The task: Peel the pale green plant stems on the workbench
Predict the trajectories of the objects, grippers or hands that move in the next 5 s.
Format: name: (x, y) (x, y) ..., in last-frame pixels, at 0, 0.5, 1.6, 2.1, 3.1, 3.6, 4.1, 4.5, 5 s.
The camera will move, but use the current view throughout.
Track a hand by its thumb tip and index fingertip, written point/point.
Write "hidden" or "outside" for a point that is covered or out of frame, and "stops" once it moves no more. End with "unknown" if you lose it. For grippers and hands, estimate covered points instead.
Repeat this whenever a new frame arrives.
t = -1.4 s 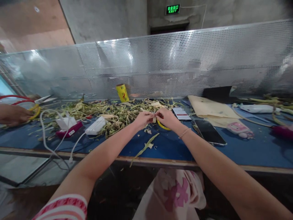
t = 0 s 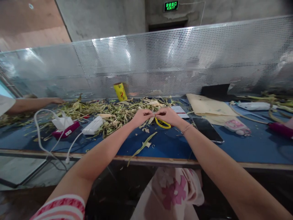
right hand: (156, 116)/(155, 118) (157, 115)/(155, 118) (156, 116)/(156, 119) (155, 117)/(156, 118) (156, 117)/(152, 119) (154, 111)/(155, 116) (153, 110)/(157, 117) (153, 110)/(158, 116) (152, 112)/(157, 117)

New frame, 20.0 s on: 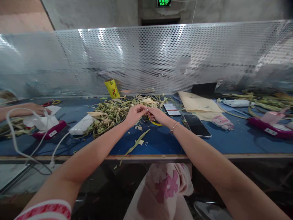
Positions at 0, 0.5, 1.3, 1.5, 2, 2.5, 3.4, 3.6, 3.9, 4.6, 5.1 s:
left hand: (150, 111)/(147, 110) (149, 111)/(147, 110) (148, 112)/(147, 111) (146, 109)/(144, 110) (133, 133)/(133, 133) (129, 127)/(131, 128) (134, 121)/(133, 123) (139, 123)/(137, 125) (138, 119)/(137, 121) (148, 107)/(147, 106) (149, 110)/(148, 110)
right hand: (145, 106)/(150, 113) (144, 107)/(148, 113) (144, 110)/(149, 115) (144, 110)/(149, 115) (148, 108)/(152, 112) (148, 108)/(153, 112) (151, 108)/(155, 111) (150, 109)/(155, 112) (150, 108)/(155, 112) (151, 104)/(154, 109) (151, 104)/(154, 111)

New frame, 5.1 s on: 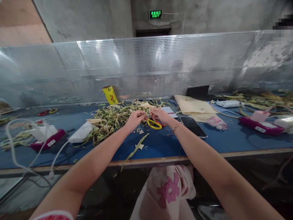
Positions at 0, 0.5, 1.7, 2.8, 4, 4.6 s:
left hand: (147, 115)/(146, 115) (149, 116)/(147, 114) (148, 114)/(150, 111) (149, 114)/(147, 112) (143, 117)/(141, 114) (143, 115)/(141, 111)
right hand: (149, 109)/(152, 115) (148, 110)/(152, 117) (146, 112)/(149, 118) (146, 113)/(147, 116) (150, 114)/(152, 118) (149, 116)/(151, 118)

